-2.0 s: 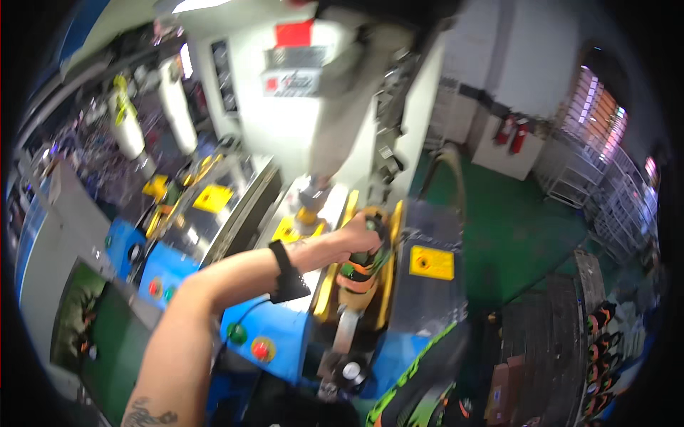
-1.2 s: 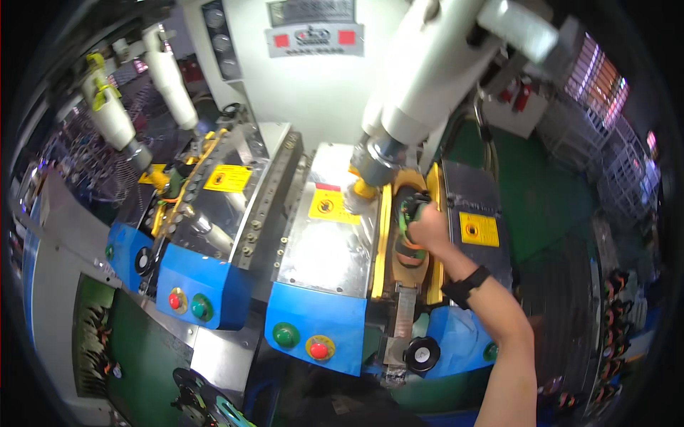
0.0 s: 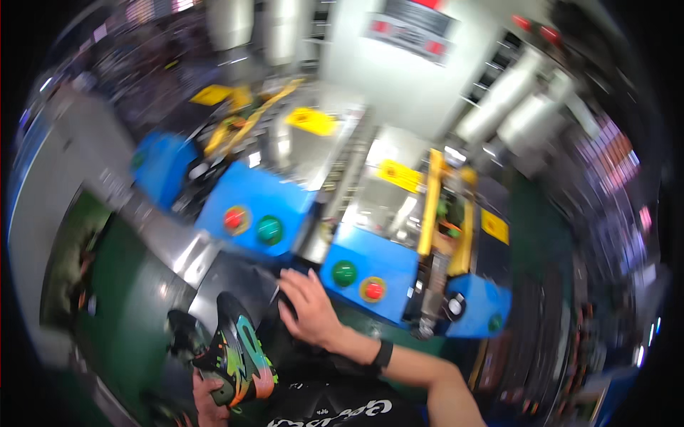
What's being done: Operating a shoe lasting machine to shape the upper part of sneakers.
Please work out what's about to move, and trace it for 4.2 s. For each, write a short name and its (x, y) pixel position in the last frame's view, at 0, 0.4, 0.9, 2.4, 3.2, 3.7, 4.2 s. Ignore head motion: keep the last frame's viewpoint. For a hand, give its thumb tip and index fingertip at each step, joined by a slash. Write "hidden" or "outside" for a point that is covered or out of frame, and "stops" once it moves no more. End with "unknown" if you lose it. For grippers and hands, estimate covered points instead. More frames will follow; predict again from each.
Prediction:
black sneaker with green and orange trim: (242, 352) (190, 404) (197, 364) outside hidden hidden hidden
black sneaker with green and orange trim: (188, 336) (188, 336) (177, 399) outside hidden hidden hidden
black sneaker with orange dial: hidden (93, 250) (93, 250) (93, 250) (93, 250) (103, 243) (107, 269)
left hand: (220, 380)/(210, 351) (205, 417)/(180, 408) (195, 411)/(176, 413) outside (146, 348)/(141, 341) (142, 353)/(134, 351) (142, 358)/(133, 356)
right hand: (288, 303)/(288, 282) (279, 364)/(273, 362) (214, 390)/(207, 362) unknown

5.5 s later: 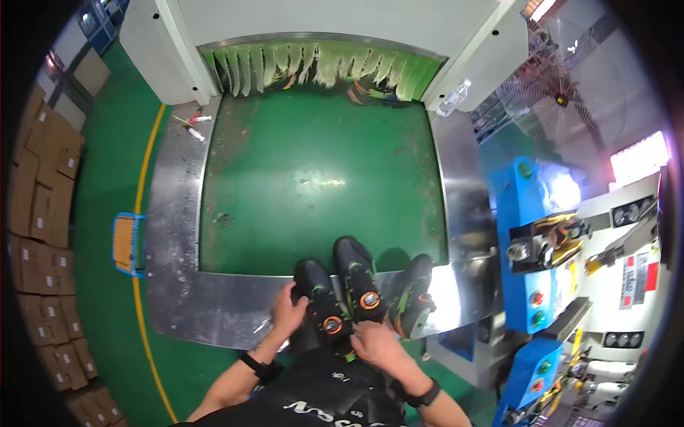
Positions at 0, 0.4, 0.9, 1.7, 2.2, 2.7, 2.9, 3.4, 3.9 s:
black sneaker with orange dial: (322, 301) (318, 294) (314, 361) (332, 391) (332, 400) (337, 383) (337, 385) (324, 385) (331, 399)
left hand: (302, 297)/(293, 284) (297, 315)/(294, 306) (250, 352)/(281, 313) (281, 416)/(311, 353) (290, 424)/(313, 361) (300, 393)/(326, 349) (300, 397)/(318, 352) (279, 389)/(314, 341) (305, 412)/(316, 354)
right hand: (351, 337)/(356, 330) (316, 323)/(332, 286) (346, 400)/(340, 352) (371, 422)/(365, 384) (378, 426)/(367, 391) (379, 423)/(372, 380) (378, 419)/(369, 378) (371, 416)/(362, 380) (367, 422)/(358, 389)

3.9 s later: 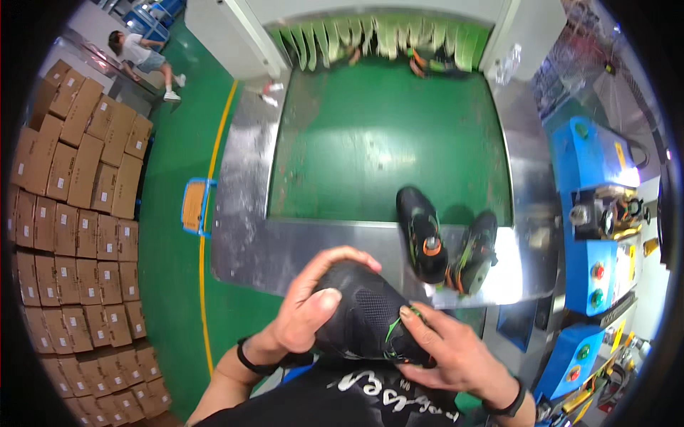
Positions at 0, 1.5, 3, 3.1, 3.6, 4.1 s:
black sneaker with orange dial: (371, 318) (389, 325) (390, 329) (391, 330) (395, 337) (397, 332)
left hand: (336, 296)/(364, 258) (340, 308)/(379, 260) (344, 303)/(392, 276) (347, 308)/(394, 280) (361, 322)/(398, 294) (348, 320)/(391, 279)
right hand: (405, 365)/(402, 310) (415, 375)/(422, 317) (423, 375)/(426, 327) (423, 377)/(427, 329) (425, 385)/(428, 338) (429, 378)/(430, 327)

